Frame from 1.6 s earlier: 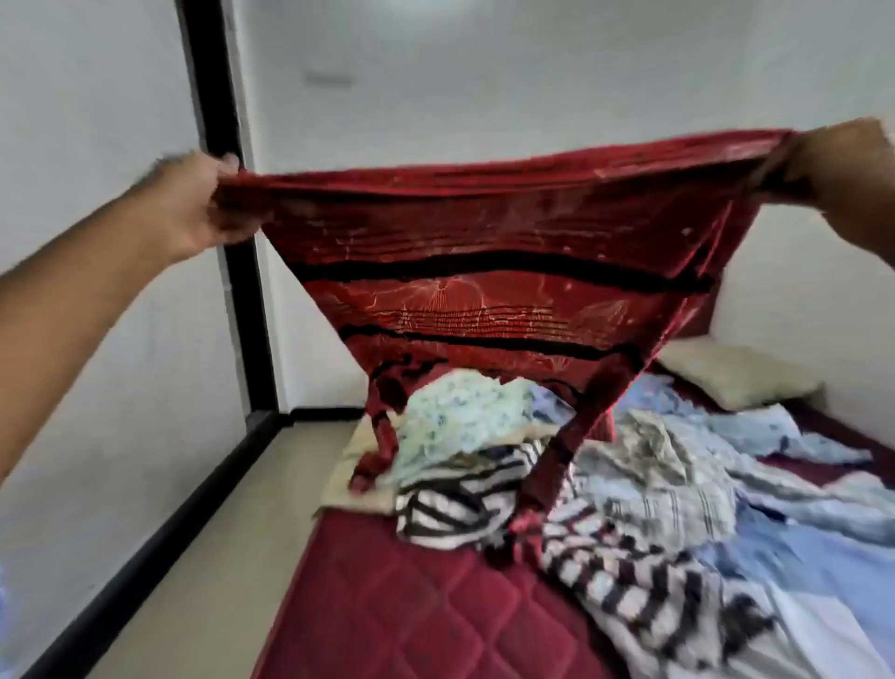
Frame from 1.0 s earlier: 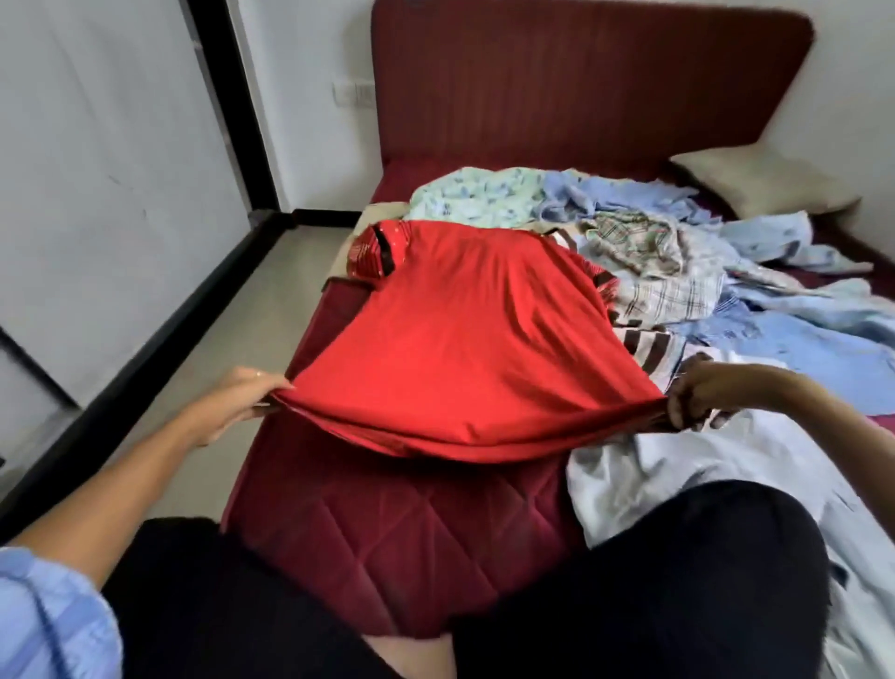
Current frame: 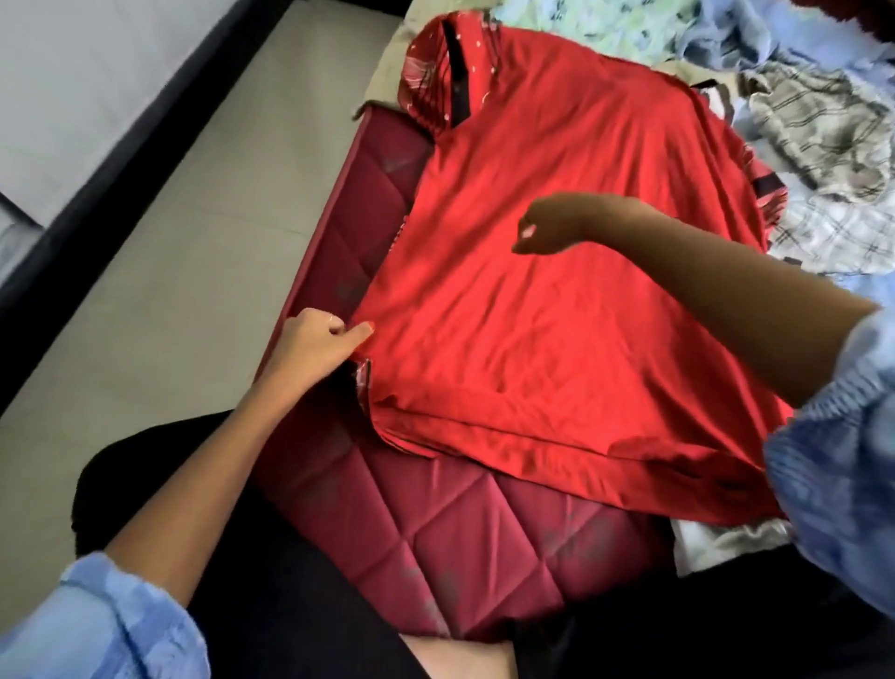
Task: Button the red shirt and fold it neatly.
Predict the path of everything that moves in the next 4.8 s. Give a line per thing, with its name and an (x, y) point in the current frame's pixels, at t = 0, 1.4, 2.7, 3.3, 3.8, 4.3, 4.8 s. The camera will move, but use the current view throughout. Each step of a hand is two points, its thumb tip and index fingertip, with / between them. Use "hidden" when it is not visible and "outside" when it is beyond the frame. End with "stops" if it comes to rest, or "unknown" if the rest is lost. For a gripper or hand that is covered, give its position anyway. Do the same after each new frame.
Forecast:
red patterned shirt: (573, 280) (538, 219) (630, 306) (673, 320) (643, 363) (655, 340) (673, 330)
left hand: (371, 324)/(335, 352) (468, 310)/(468, 273) (484, 373)/(455, 371) (490, 346)/(476, 326) (452, 423)/(436, 393) (762, 410)/(723, 454) (670, 420)/(702, 434)
right hand: (515, 241)/(531, 241) outside (737, 419)/(792, 394) (798, 462)/(794, 405) (779, 518)/(770, 468) (689, 460)/(695, 390) (783, 284)/(758, 310)

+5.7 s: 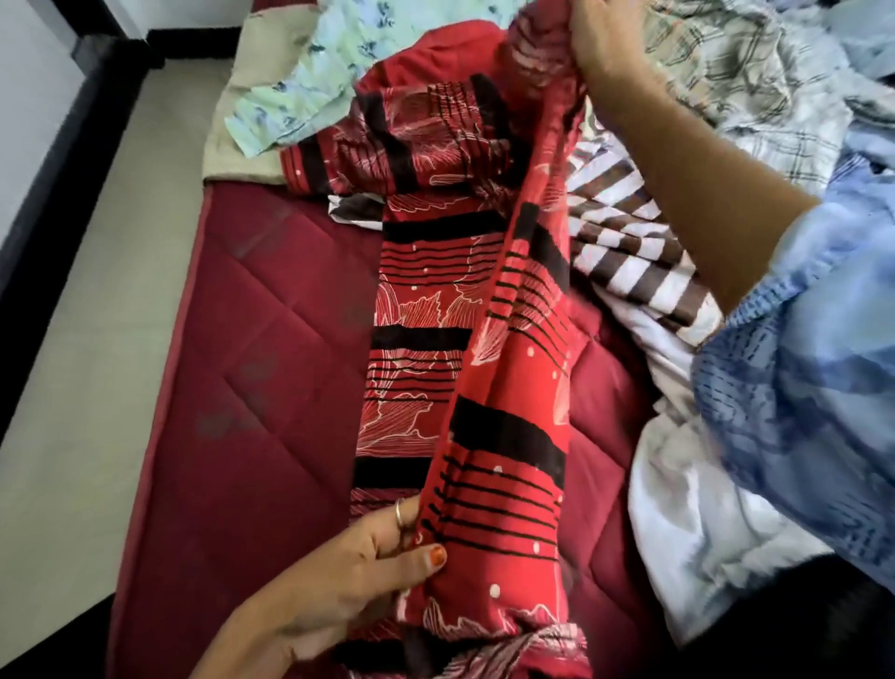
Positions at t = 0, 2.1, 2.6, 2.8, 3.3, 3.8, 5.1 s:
red patterned shirt: (468, 336) (465, 339) (452, 350) (442, 341) (446, 285) (452, 275) hidden
left hand: (450, 557)/(483, 517) (426, 244)/(428, 226) (369, 254)/(384, 241) (322, 225)/(334, 215) (309, 181)/(297, 197) (290, 131)/(290, 127) unknown
right hand: outside/(570, 12) (855, 133)/(757, 182) (494, 477)/(506, 459) (437, 344)/(454, 313) (418, 322)/(448, 285) (419, 324)/(448, 286) unknown

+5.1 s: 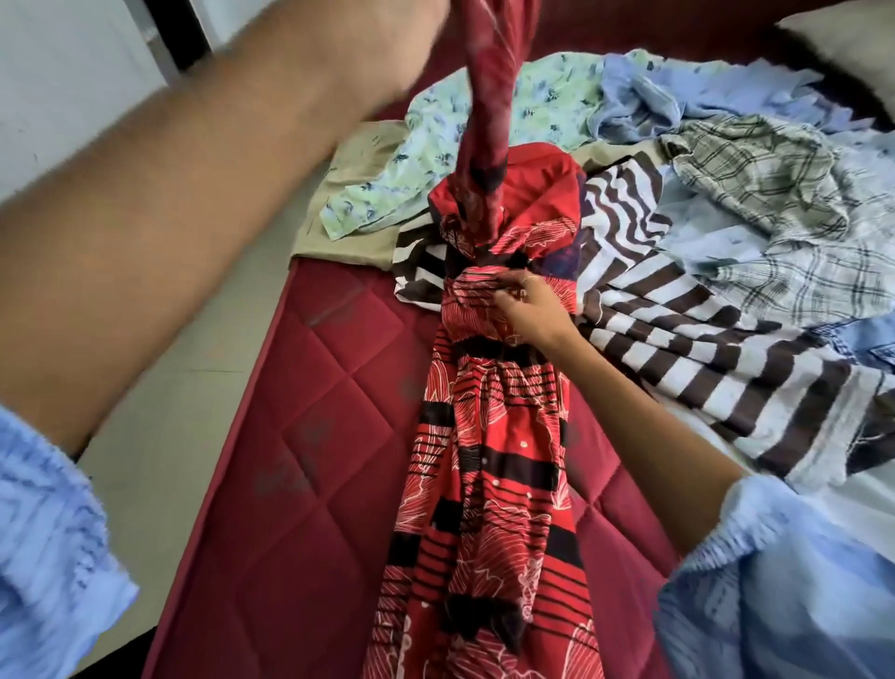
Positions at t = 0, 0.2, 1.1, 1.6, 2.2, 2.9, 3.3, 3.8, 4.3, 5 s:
red patterned shirt: hidden hidden (499, 481) (497, 489) (531, 615) (530, 532) (514, 501) (521, 468) (797, 570) outside

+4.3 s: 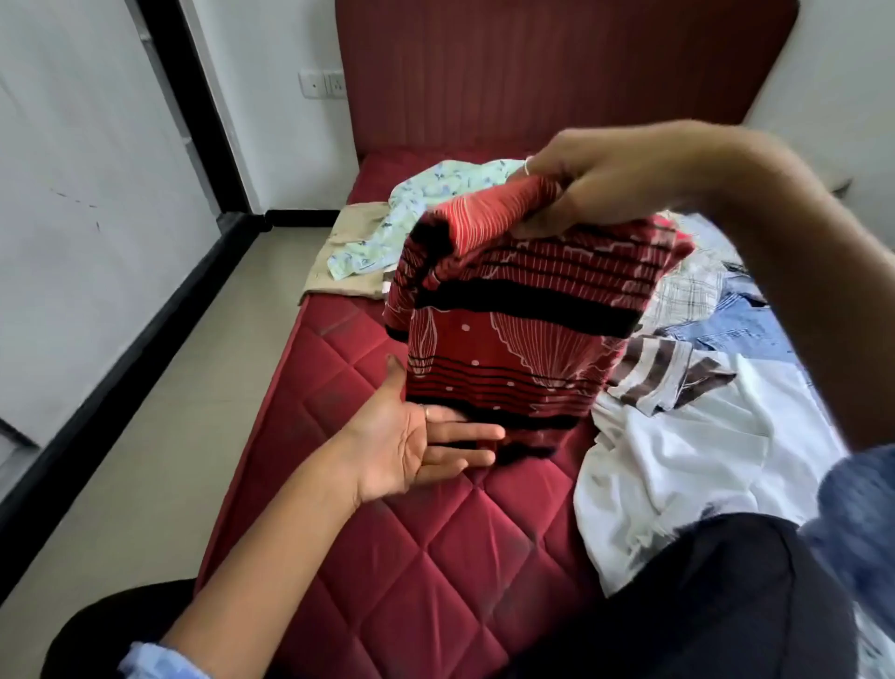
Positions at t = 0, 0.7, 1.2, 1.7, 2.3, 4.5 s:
red patterned shirt: (524, 315) (480, 325) (491, 532) (498, 475) (488, 478) outside
left hand: (398, 359)/(481, 426) (442, 312)/(475, 318) (410, 511)/(429, 510) (411, 475)/(465, 503) (452, 539)/(458, 551) (631, 434)/(648, 448)
right hand: (514, 238)/(518, 244) (494, 301)/(478, 298) (470, 643)/(454, 615) (475, 394)/(477, 380) (476, 640)/(485, 523) outside

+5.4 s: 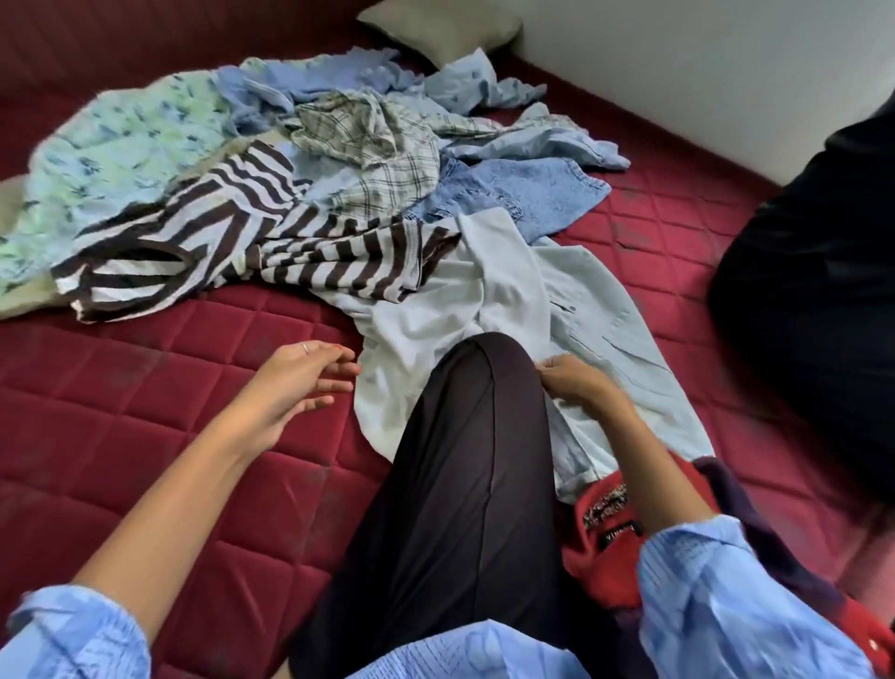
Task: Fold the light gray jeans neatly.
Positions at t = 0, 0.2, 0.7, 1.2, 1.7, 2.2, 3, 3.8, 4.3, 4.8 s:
light gray jeans: (608, 343) (607, 336) (526, 294) (354, 218) (350, 263) (332, 228) (349, 280) (354, 349) (396, 382) (382, 367)
white garment: (441, 301) (441, 301) (404, 265) (163, 234) (151, 330) stops
left hand: (342, 345)/(356, 354) (314, 358)/(331, 367) (244, 339)/(265, 347) (140, 321)/(163, 318) (152, 348)/(160, 356) (318, 371)/(327, 328) (203, 287)/(210, 284) (234, 486)/(250, 460) (286, 426)/(307, 383) (260, 265)/(265, 266)
right hand: (518, 355)/(532, 386) (516, 370)/(527, 378) (454, 162)/(452, 175) outside/(177, 19) (334, 386)/(324, 348) (315, 364)/(336, 366) (456, 405)/(433, 365) (456, 522)/(526, 496) (480, 620)/(533, 577) (485, 533)/(476, 529)

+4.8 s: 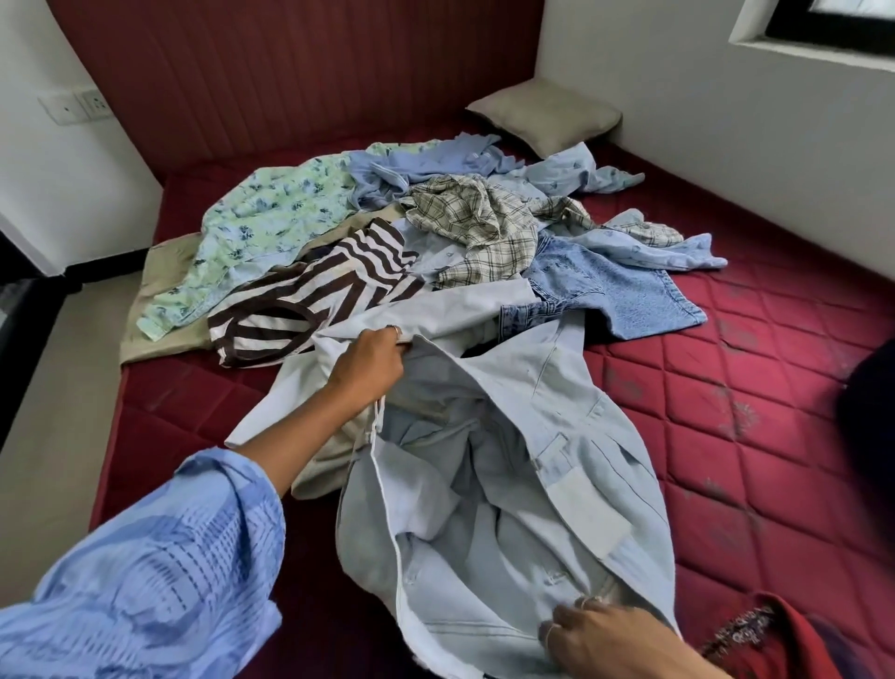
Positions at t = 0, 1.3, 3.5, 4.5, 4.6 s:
light gray jeans: (517, 483) (521, 497) hidden (306, 491) (300, 500)
left hand: (389, 347)/(391, 345) (446, 639)/(441, 636) unknown
right hand: (597, 669)/(584, 660) (609, 375)/(600, 374) unknown

